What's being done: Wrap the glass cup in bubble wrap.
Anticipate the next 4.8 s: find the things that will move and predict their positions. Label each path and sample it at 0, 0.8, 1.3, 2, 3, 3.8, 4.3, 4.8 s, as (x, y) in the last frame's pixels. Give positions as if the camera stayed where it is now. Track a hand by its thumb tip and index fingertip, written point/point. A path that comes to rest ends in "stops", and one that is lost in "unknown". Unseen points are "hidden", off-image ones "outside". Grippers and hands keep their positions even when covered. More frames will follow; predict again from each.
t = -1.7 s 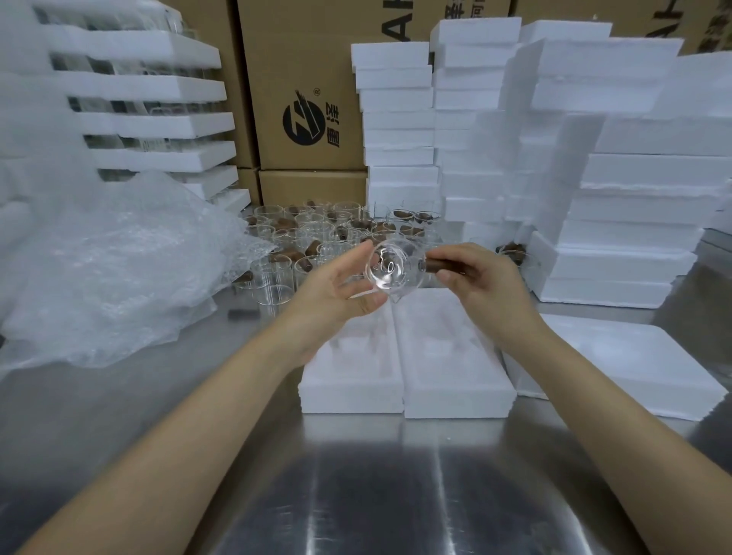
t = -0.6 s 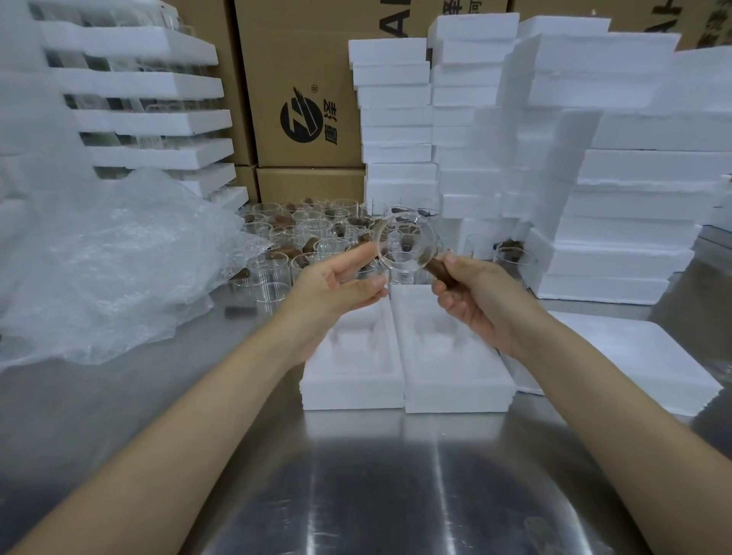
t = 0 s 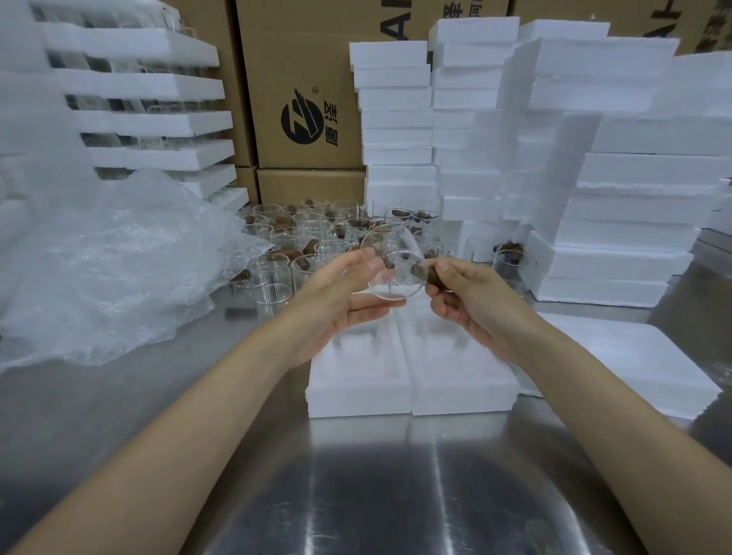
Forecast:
glass cup with wooden handle: (395, 261) (383, 257) (394, 259) (398, 262) (410, 261) (437, 246) (435, 244) (426, 291)
bubble wrap bag: hidden hidden hidden hidden (155, 244) (345, 263) (350, 277) (349, 280)
left hand: (382, 261)/(383, 252) (410, 281)/(340, 204) (404, 289)/(381, 209) (381, 243)/(378, 236) (185, 256)/(152, 240) (337, 274)/(346, 266) (338, 302)/(347, 303) (342, 271)/(347, 250)
right hand: (436, 263)/(411, 269) (406, 272)/(401, 255) (388, 262)/(373, 266) (410, 269)/(388, 258) (404, 261)/(396, 254) (431, 245)/(421, 243) (451, 211)/(435, 252) (413, 246)/(449, 299)

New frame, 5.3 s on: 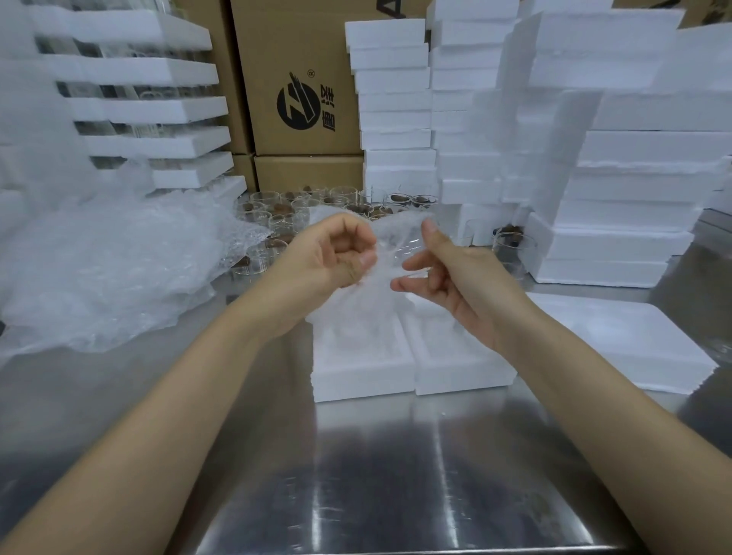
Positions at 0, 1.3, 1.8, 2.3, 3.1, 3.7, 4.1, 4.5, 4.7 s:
glass cup with wooden handle: (406, 243) (406, 234) (375, 236) (372, 247) (394, 258) (404, 277) (410, 278) (416, 274) (431, 269)
bubble wrap bag: (366, 263) (412, 249) (396, 258) (384, 254) (408, 224) (415, 263) (421, 259) (418, 271) (438, 261)
left hand: (372, 258)/(372, 246) (395, 247)/(424, 243) (327, 181)/(349, 190) (359, 197)/(347, 211) (386, 237)/(394, 242) (395, 261)/(396, 250) (422, 270)/(415, 262) (423, 271)/(406, 261) (408, 258)/(414, 240)
right hand: (425, 220)/(409, 263) (422, 279)/(407, 274) unknown

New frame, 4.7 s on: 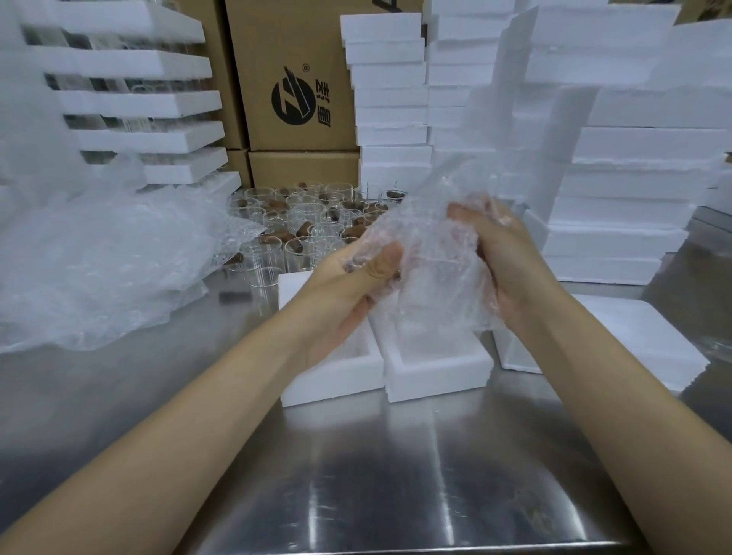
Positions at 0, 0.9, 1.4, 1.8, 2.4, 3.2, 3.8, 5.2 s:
glass cup with wooden handle: (426, 266) (408, 263) (384, 245) (390, 249) (392, 259) (392, 279) (415, 265) (406, 282)
bubble wrap bag: (432, 257) (404, 267) (376, 243) (387, 249) (392, 257) (392, 274) (406, 256) (412, 269)
left hand: (402, 254)/(409, 236) (386, 244)/(386, 231) (364, 213)/(355, 213) (370, 211)/(385, 222) (379, 269)/(374, 241) (376, 268)/(385, 263) (406, 252)/(344, 172) (387, 272)/(400, 226)
right hand: (440, 212)/(444, 205) (418, 214)/(456, 273) (406, 225)/(379, 233) (408, 228)/(389, 208) (398, 267)/(385, 212) (416, 276)/(374, 252) (424, 262)/(404, 239) (403, 260)/(411, 285)

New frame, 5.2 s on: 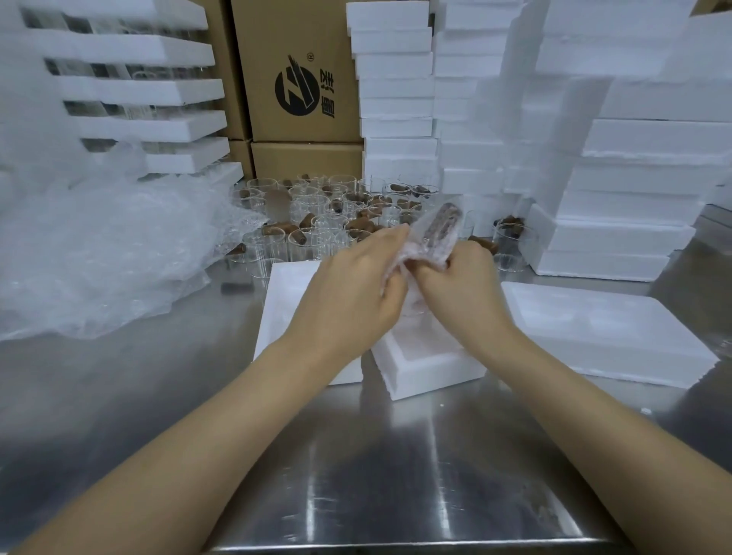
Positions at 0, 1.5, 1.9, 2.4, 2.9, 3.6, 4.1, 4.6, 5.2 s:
glass cup with wooden handle: (412, 275) (389, 275) (400, 278) (385, 270) (365, 256) (363, 255) (373, 242) (385, 230) (316, 213)
bubble wrap bag: (419, 261) (388, 265) (399, 268) (386, 265) (370, 252) (369, 250) (379, 239) (385, 229) (320, 211)
left hand: (393, 264)/(407, 217) (367, 258)/(377, 279) (390, 258)/(381, 285) (385, 243)/(398, 212) (343, 244)/(355, 266) (354, 269)/(369, 267) (351, 230)/(388, 232) (338, 181)/(361, 189) (349, 191)/(294, 164)
right hand: (409, 252)/(418, 277) (390, 252)/(395, 260) (402, 261)/(413, 258) (392, 242)/(396, 251) (372, 262)/(392, 248) (359, 288)/(376, 269) (376, 263)/(371, 234) (413, 213)/(388, 219) (389, 254)/(385, 260)

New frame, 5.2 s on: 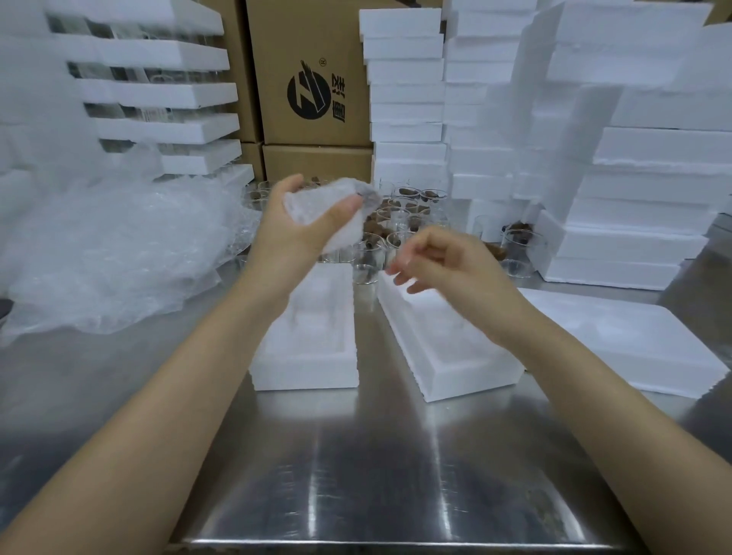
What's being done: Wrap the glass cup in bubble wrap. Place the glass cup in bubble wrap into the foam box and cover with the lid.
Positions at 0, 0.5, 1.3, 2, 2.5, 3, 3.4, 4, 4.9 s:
glass cup with wooden handle: (327, 216) (319, 213) (336, 280) (343, 288) (336, 291) (340, 283) (354, 282) hidden hidden
bubble wrap bag: (331, 214) (324, 210) (343, 274) (352, 284) (340, 289) (345, 281) (361, 280) hidden hidden
white foam box half: (309, 327) (346, 318) (357, 307) (359, 308) (362, 308) (367, 303) (384, 308) (384, 308) (378, 312)
white foam box half (lid): (448, 340) (483, 336) (485, 338) (485, 338) (500, 341) (474, 212) (423, 202) (393, 254) (376, 266)
left hand: (360, 195)/(306, 168) (325, 169)/(335, 206) (356, 305)/(326, 284) (373, 295)/(339, 300) (308, 195)/(307, 239) (336, 269)/(307, 295) (283, 169)/(350, 224) (324, 225)/(320, 251) (320, 237)/(309, 269)
right hand: (398, 258)/(394, 263) (352, 335)/(328, 324) (389, 302)/(378, 289) (389, 301)/(379, 287) (491, 273)/(472, 255) (507, 220)/(516, 224) (487, 211)/(510, 198) (449, 244)/(436, 206) (428, 252)/(432, 236)

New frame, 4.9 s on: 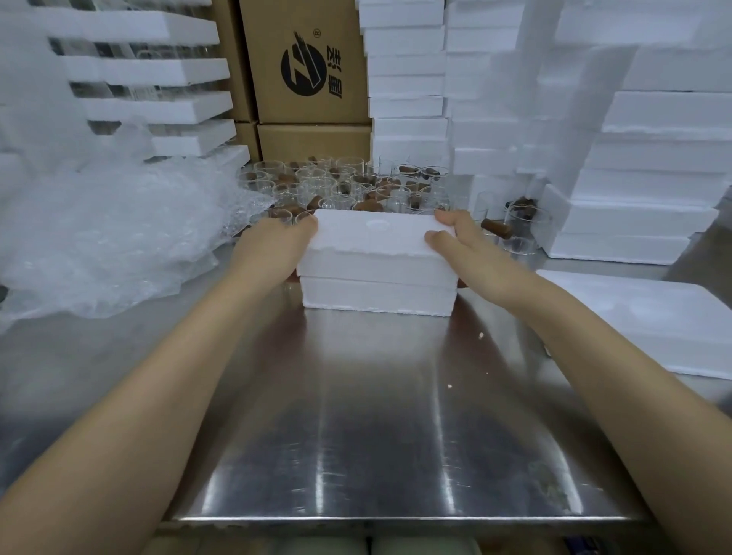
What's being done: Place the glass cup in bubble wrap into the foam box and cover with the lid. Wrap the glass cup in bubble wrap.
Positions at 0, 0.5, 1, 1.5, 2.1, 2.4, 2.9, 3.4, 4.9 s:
white foam box half: (379, 291) (380, 293) (482, 226) (654, 250) (638, 280) stops
white foam box half (lid): (376, 244) (380, 246) (475, 171) (664, 202) (659, 236) stops
white foam box half: (640, 320) (640, 320) (640, 320) (640, 320) (628, 321) (581, 329) (417, 239) (367, 263) (362, 303)
white foam box half: hidden hidden hidden hidden hidden hidden (492, 134) (476, 131) (432, 221)
left hand: (317, 215)/(308, 249) (317, 219)/(339, 243) (411, 168)/(437, 195) (604, 168)/(555, 208) (566, 303)/(541, 276) (517, 306)/(502, 278) (378, 264)/(383, 278) (344, 270)/(335, 273) (316, 274)/(321, 257)
right hand: (430, 228)/(433, 212) (437, 224)/(449, 201) (548, 140)/(531, 121) outside/(709, 194) (731, 223)/(716, 224) (727, 208)/outside (515, 164)/(503, 130) (445, 143)/(468, 114) (488, 211)/(485, 219)

